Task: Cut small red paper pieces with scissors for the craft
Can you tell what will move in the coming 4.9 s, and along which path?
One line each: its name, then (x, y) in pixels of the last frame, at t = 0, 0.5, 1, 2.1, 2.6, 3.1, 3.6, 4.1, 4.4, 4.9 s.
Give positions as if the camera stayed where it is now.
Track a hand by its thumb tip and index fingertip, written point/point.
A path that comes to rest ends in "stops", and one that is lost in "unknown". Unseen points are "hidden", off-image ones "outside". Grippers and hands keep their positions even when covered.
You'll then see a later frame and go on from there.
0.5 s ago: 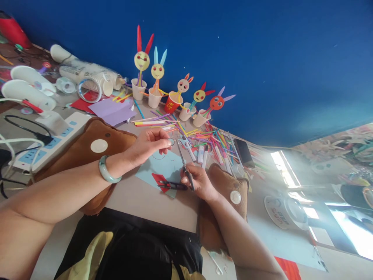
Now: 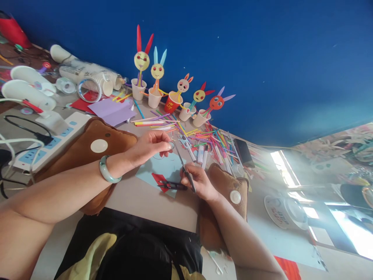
black-handled scissors: (185, 167) (184, 168) (184, 169) (184, 169) (183, 169) (195, 157) (183, 164) (189, 159) (189, 160) (183, 168)
small light-blue paper piece: (171, 145) (171, 148) (172, 148) (171, 148) (171, 148) (173, 151) (178, 163) (178, 164) (178, 163) (173, 150)
left hand: (172, 146)/(168, 146) (171, 149)/(168, 150) (171, 150)/(168, 149) (171, 151)/(169, 150) (172, 149)/(168, 149) (176, 152)/(172, 151) (179, 171)/(176, 161) (182, 167)/(176, 165) (180, 162)/(175, 161) (173, 150)/(170, 151)
right hand: (180, 180)/(187, 183) (181, 179)/(187, 184) (180, 180)/(188, 184) (181, 180)/(189, 185) (179, 179)/(189, 184) (185, 163)/(186, 168) (176, 169)/(183, 174) (181, 165)/(183, 168) (181, 166)/(184, 170) (179, 177)/(188, 180)

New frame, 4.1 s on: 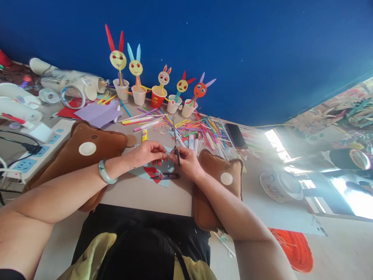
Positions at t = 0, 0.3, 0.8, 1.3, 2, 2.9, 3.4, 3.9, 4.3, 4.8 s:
black-handled scissors: (176, 148) (175, 149) (170, 157) (169, 157) (169, 157) (177, 146) stops
small light-blue paper piece: (167, 154) (166, 153) (156, 140) (154, 141) (154, 141) hidden hidden hidden hidden hidden
left hand: (169, 156)/(166, 156) (166, 151)/(163, 152) (157, 141)/(155, 142) (154, 142)/(153, 143) (154, 142)/(153, 143) (139, 146)/(137, 147) (127, 151)/(127, 151) (129, 152)/(136, 143) (128, 154)/(135, 136) (139, 143)/(140, 144)
right hand: (168, 154)/(172, 157) (168, 155)/(173, 159) (166, 165)/(178, 168) (167, 164)/(177, 169) (167, 166)/(180, 169) (170, 154)/(180, 161) stops

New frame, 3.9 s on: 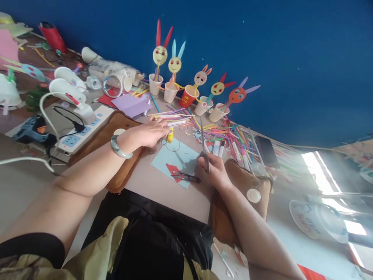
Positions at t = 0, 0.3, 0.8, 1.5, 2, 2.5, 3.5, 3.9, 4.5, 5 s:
left hand: (153, 146)/(161, 139) (151, 148)/(160, 132) (164, 140)/(164, 141) (187, 156)/(187, 157) (192, 161)/(190, 162) (191, 159)/(189, 161) (189, 156)/(188, 159) (191, 154)/(187, 157) stops

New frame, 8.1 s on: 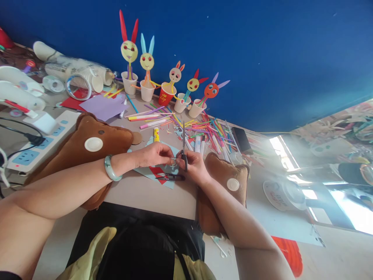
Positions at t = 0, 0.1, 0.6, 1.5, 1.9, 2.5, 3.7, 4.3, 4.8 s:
black-handled scissors: (184, 152) (185, 151) (185, 151) (177, 155) stops
small light-blue paper piece: (174, 160) (175, 160) (174, 160) (171, 137) stops
left hand: (176, 163)/(172, 163) (176, 160)/(172, 161) (176, 163)/(171, 163) (174, 141)/(171, 144) (176, 143)/(169, 148) stops
right hand: (174, 159)/(180, 162) (174, 158)/(181, 162) (175, 158)/(181, 162) (169, 165)/(175, 166) (170, 165)/(175, 167) stops

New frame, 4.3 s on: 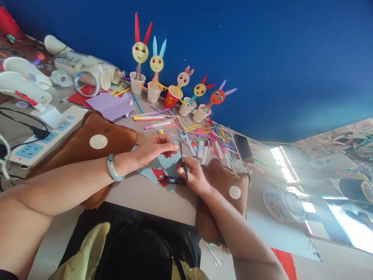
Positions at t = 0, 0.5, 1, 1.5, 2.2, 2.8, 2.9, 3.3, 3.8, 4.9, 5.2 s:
small light-blue paper piece: (176, 142) (176, 142) (175, 141) (174, 140) (174, 140) (174, 139) (174, 139) (173, 138) (171, 138) stops
left hand: (180, 146)/(174, 151) (179, 146)/(173, 151) (178, 145)/(171, 150) (177, 145)/(171, 147) (176, 143)/(169, 147) (175, 141)/(168, 145) (175, 141)/(167, 145) (175, 140)/(168, 144) (173, 139)/(167, 142) (173, 137)/(165, 140) (172, 136)/(166, 139)

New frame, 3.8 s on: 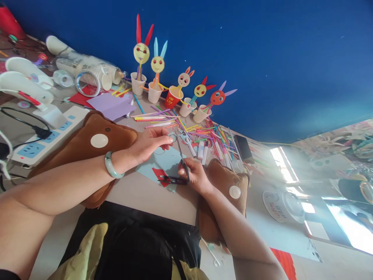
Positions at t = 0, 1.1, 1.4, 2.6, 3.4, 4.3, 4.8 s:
left hand: (174, 139)/(168, 142) (174, 137)/(166, 140) (174, 136)/(167, 139) (174, 138)/(167, 142) (176, 141)/(172, 146) (179, 143)/(174, 149) (180, 144)/(174, 151)

